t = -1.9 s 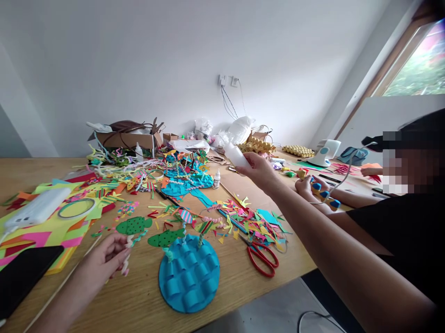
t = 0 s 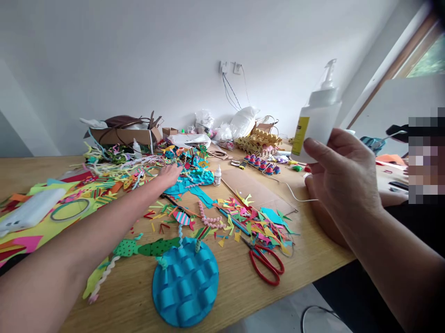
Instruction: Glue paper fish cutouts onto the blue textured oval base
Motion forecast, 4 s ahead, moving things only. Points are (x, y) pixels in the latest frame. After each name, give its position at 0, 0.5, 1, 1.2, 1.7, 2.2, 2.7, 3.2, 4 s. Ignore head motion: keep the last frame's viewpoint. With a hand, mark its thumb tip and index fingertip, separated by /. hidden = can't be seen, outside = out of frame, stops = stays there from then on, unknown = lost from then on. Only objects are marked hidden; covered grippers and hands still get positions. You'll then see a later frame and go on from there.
white glue bottle with yellow label: (316, 125) (271, 225) (229, 274) (229, 279) (247, 297) (245, 288) (220, 270) (224, 268) (207, 267)
left hand: (185, 176)/(184, 171) (149, 164)/(151, 160) unknown
right hand: (305, 141)/(308, 129) (281, 250)/(265, 216) (230, 294)/(229, 267) (229, 295)/(227, 272) (230, 308)/(233, 279) (233, 298)/(236, 267) (219, 286)/(230, 255) (220, 280)/(227, 255) (196, 279)/(205, 264)

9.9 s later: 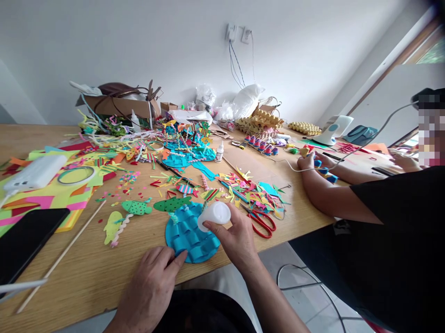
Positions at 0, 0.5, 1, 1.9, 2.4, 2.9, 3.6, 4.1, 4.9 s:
white glue bottle with yellow label: (215, 215) (216, 214) (216, 214) (219, 213) (221, 212) (217, 214) (215, 214) (226, 212) (238, 209)
right hand: (205, 220)/(211, 211) (205, 219)/(211, 209) (206, 219)/(213, 210) (208, 218)/(215, 208) (210, 216)/(217, 207) (207, 217)/(213, 209) (205, 219)/(211, 210) (222, 211)/(223, 205) (241, 205)/(239, 203)

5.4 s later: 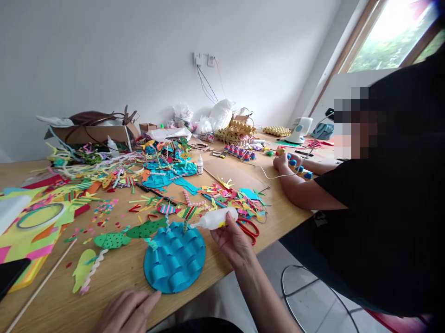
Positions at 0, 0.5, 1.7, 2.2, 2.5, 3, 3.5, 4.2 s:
white glue bottle with yellow label: (217, 218) (226, 214) (228, 185) (201, 166) (200, 168) stops
green dotted paper fish with pink spiral stem: (111, 240) (111, 240) (111, 240) (111, 240) (111, 240) (111, 240) (113, 241) (66, 223)
right hand: (225, 212)/(223, 212) (234, 209)/(227, 206) (226, 202)/(226, 185) (199, 176)/(201, 169) unknown

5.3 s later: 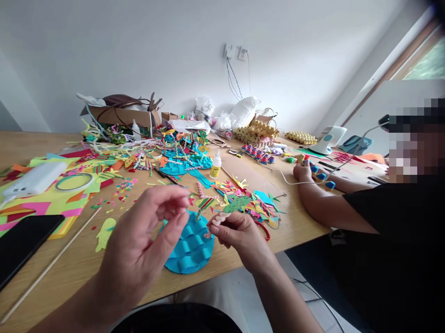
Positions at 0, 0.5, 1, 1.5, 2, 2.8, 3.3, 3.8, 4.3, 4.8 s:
green dotted paper fish with pink spiral stem: (236, 204) (237, 227) (230, 231) (208, 226) (204, 227) (205, 223) (199, 222) stops
left hand: (186, 217)/(191, 200) (209, 248)/(208, 249) (179, 272)/(191, 273) (176, 270)/(188, 269) (175, 272)/(186, 268) (176, 273)/(187, 269) (177, 272)/(187, 268) (176, 271)/(186, 269) (176, 273)/(186, 269) (169, 272)/(183, 267)
right hand: (208, 228)/(212, 231) (207, 244)/(209, 247) (206, 235)/(206, 237) (197, 231)/(195, 232) (192, 233)/(191, 236) (195, 230)/(189, 233) (194, 231)/(195, 238) (193, 231)/(194, 239) (193, 232)/(193, 237) (194, 233)/(193, 233)

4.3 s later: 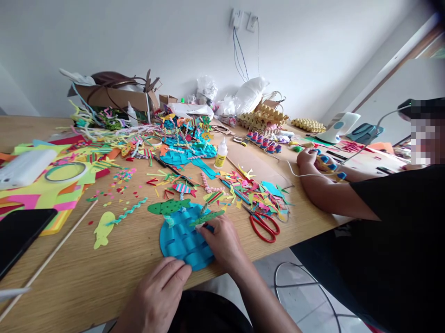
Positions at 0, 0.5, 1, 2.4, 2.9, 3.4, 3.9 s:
left hand: (183, 277)/(194, 269) (175, 275)/(190, 268) (129, 220)/(133, 217) (183, 183)/(185, 179) (185, 208)/(183, 208) stops
right hand: (198, 227)/(198, 232) (200, 229)/(199, 228) (236, 215)/(231, 216) (190, 189)/(191, 188) (193, 195)/(194, 194) (193, 196)/(194, 196) (192, 198)/(191, 198)

